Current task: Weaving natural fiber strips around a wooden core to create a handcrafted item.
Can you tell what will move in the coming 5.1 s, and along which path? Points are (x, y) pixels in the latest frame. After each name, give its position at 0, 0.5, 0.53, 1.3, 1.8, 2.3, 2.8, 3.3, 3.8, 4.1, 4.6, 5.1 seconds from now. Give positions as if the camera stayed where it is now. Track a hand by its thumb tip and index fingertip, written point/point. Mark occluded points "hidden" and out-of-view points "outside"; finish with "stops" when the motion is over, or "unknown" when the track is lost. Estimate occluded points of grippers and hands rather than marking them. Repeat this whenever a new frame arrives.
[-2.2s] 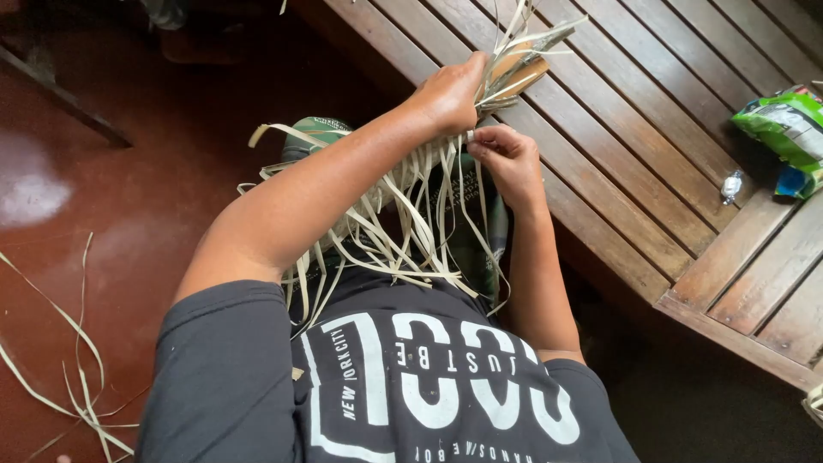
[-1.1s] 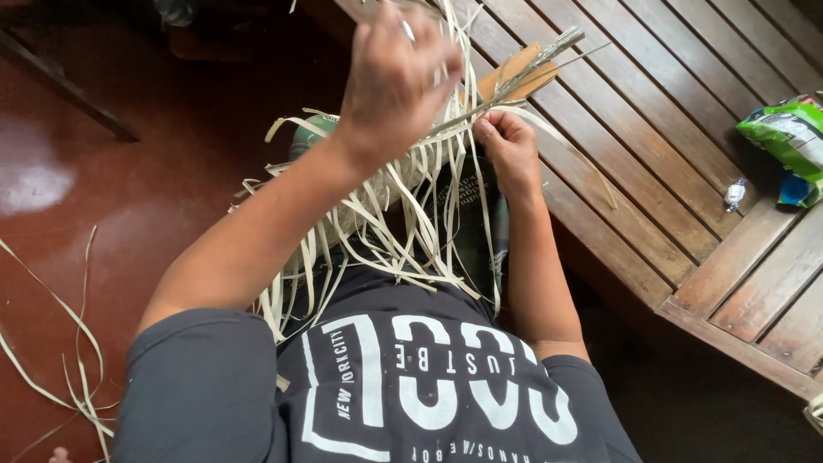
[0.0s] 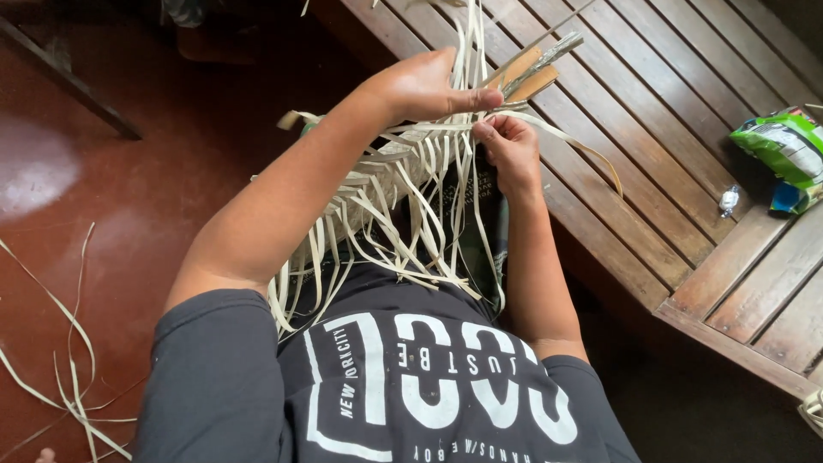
left hand: (504, 101)/(454, 60) (454, 123)/(461, 66) (448, 122)/(460, 63) (444, 125)/(463, 42) (457, 127)/(469, 48) (441, 120)/(458, 45) (445, 125)/(454, 50) (445, 114)/(461, 55) (438, 116)/(467, 57) (457, 132)/(492, 63) (468, 122)/(486, 37) (455, 121)/(480, 58)
right hand: (477, 123)/(484, 131) (472, 124)/(479, 131) (473, 122)/(479, 130) (481, 114)/(485, 127) (458, 128)/(466, 123) (447, 114)/(452, 108) (447, 152)/(452, 154) (445, 157)/(449, 150) (450, 150)/(455, 147) (477, 121)/(473, 126) (461, 118)/(465, 121) (456, 152)/(460, 152)

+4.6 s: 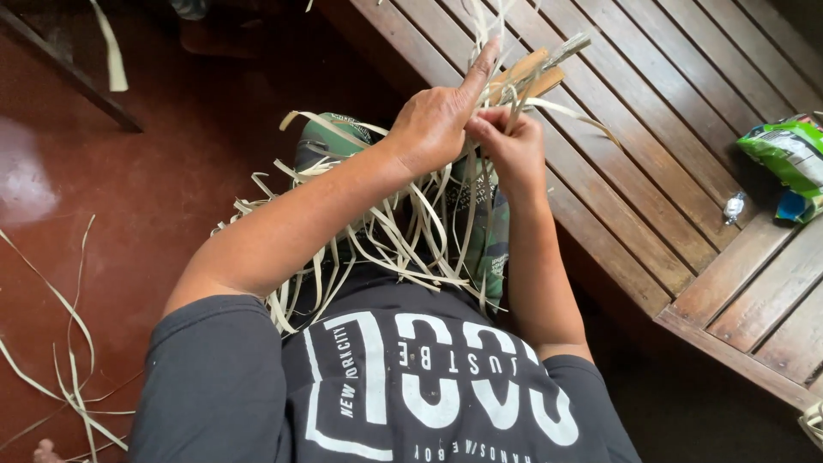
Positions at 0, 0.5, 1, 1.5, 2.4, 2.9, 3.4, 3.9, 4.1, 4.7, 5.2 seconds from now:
left hand: (473, 123)/(493, 38) (460, 122)/(486, 59) (474, 131)/(495, 71) (475, 137)/(523, 60) (479, 131)/(510, 51) (474, 131)/(512, 50) (464, 120)/(500, 70) (455, 101)/(481, 82) (462, 117)/(467, 120) (462, 112)/(474, 122) (466, 116)/(474, 120)
right hand: (466, 120)/(470, 123) (460, 154)/(464, 155) (465, 150)/(466, 155) (476, 141)/(479, 149) (478, 158)/(479, 155) (482, 150)/(479, 149) (461, 150)/(465, 157) (510, 131)/(541, 111) (490, 131)/(485, 126) (487, 157)/(493, 159) (479, 145)/(483, 155)

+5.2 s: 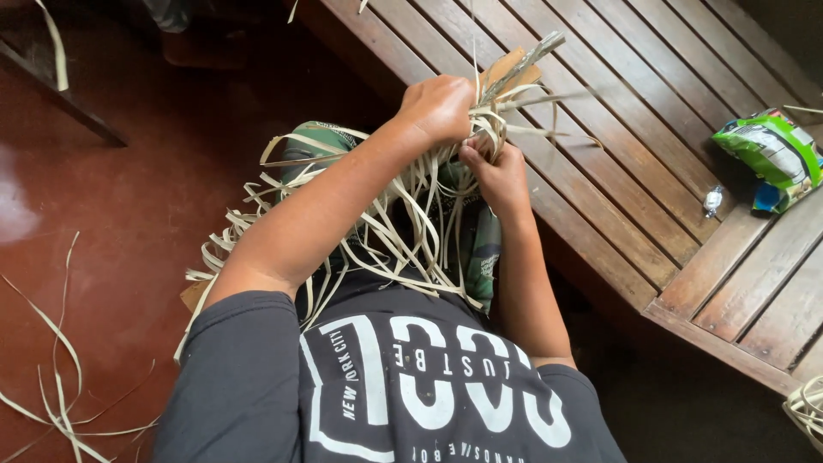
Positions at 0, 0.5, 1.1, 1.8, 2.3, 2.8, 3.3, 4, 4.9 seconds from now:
left hand: (450, 121)/(457, 125) (453, 112)/(465, 124) (459, 105)/(468, 115) (458, 108)/(474, 125) (479, 119)/(479, 129) (472, 110)/(470, 116) (501, 89)/(521, 37) (441, 102)/(415, 87) (421, 142)/(418, 153)
right hand: (463, 149)/(468, 158) (492, 128)/(499, 132) (485, 134)/(488, 140) (490, 149)/(496, 147) (484, 124)/(489, 128) (499, 123)/(521, 97) (496, 166)/(483, 149) (475, 135)/(470, 129) (465, 126)/(462, 129)

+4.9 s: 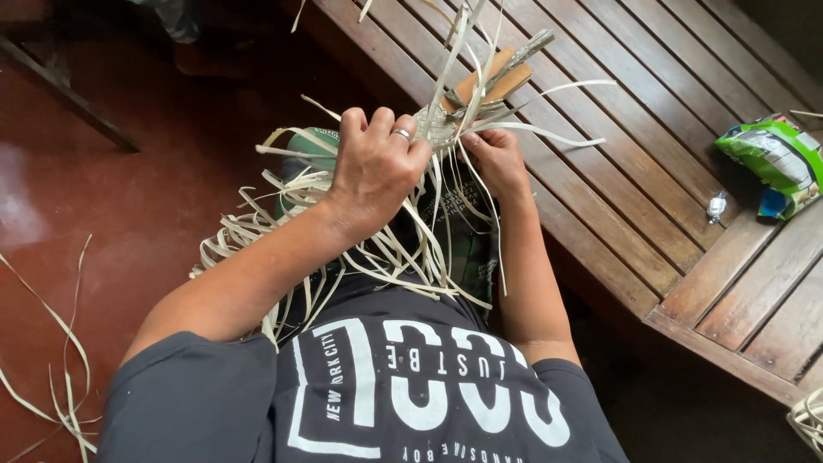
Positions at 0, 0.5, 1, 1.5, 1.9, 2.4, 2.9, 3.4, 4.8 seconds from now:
woven fiber piece on wooden core: (368, 188) (368, 187) (361, 191) (362, 191) (357, 193) (381, 212) (378, 219) (365, 225) (356, 225)
left hand: (413, 144)/(410, 155) (373, 159)/(366, 154) (266, 181)/(265, 187) (432, 127)/(444, 88) (439, 104)/(431, 109) (444, 166)/(463, 171) (463, 223)/(450, 195) (485, 199)/(443, 188) (412, 229)/(418, 234)
right hand: (461, 131)/(459, 133) (459, 129)/(460, 132) (458, 130)/(459, 133) (458, 134)/(458, 134) (462, 135)/(458, 135) (482, 189)/(487, 185) (466, 190)/(477, 186) (389, 283)/(380, 265) (427, 202)/(424, 161)

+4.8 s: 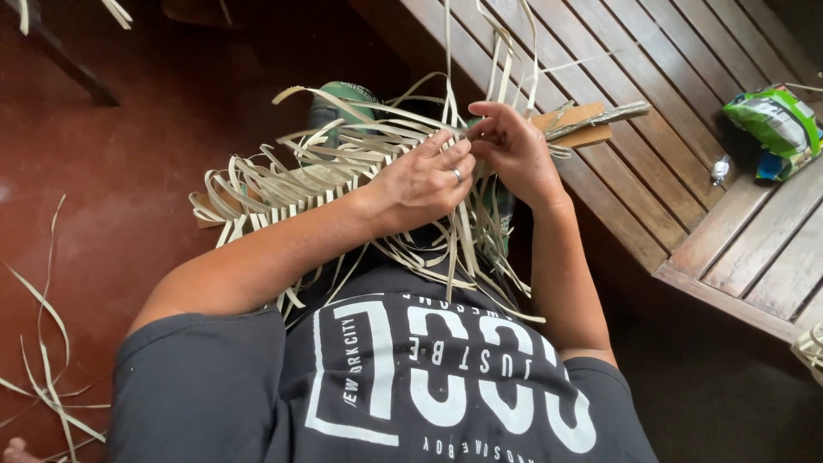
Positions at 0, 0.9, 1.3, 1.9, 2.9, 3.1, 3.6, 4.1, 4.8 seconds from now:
woven fiber piece on wooden core: (401, 167) (401, 161) (406, 165) (411, 163) (425, 160) (418, 165) (417, 164) (413, 164) (411, 168)
left hand: (468, 167)/(472, 173) (349, 241)/(367, 229) (295, 286)/(343, 288) (454, 248)/(440, 243) (516, 234)/(525, 235) (489, 164)/(490, 162) (494, 141)/(482, 126) (491, 114)/(517, 112) (531, 153)/(524, 152)
right hand: (470, 147)/(470, 104) (472, 134)/(470, 102) (464, 139)/(466, 119) (465, 140)/(476, 131) (545, 167)/(542, 175) (527, 167)/(525, 179) (497, 173)/(480, 172) (483, 210)/(453, 211) (528, 160)/(515, 162)

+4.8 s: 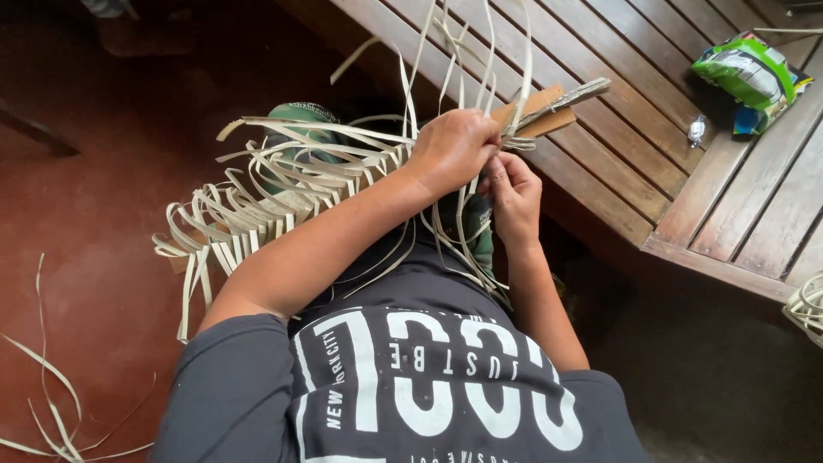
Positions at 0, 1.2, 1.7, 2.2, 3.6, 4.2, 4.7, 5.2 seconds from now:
left hand: (497, 150)/(490, 149) (546, 120)/(516, 109) (474, 142)/(472, 136) (483, 128)/(475, 138) (458, 135)/(483, 137) (490, 152)/(446, 124) (465, 149)/(475, 150) (475, 154)/(469, 149)
right hand: (494, 158)/(482, 161) (475, 155)/(487, 175) (482, 154)/(476, 149) (478, 154)/(477, 154) (478, 153)/(479, 159) (480, 151)/(482, 149) (482, 150)/(486, 162) (492, 147)/(497, 147)

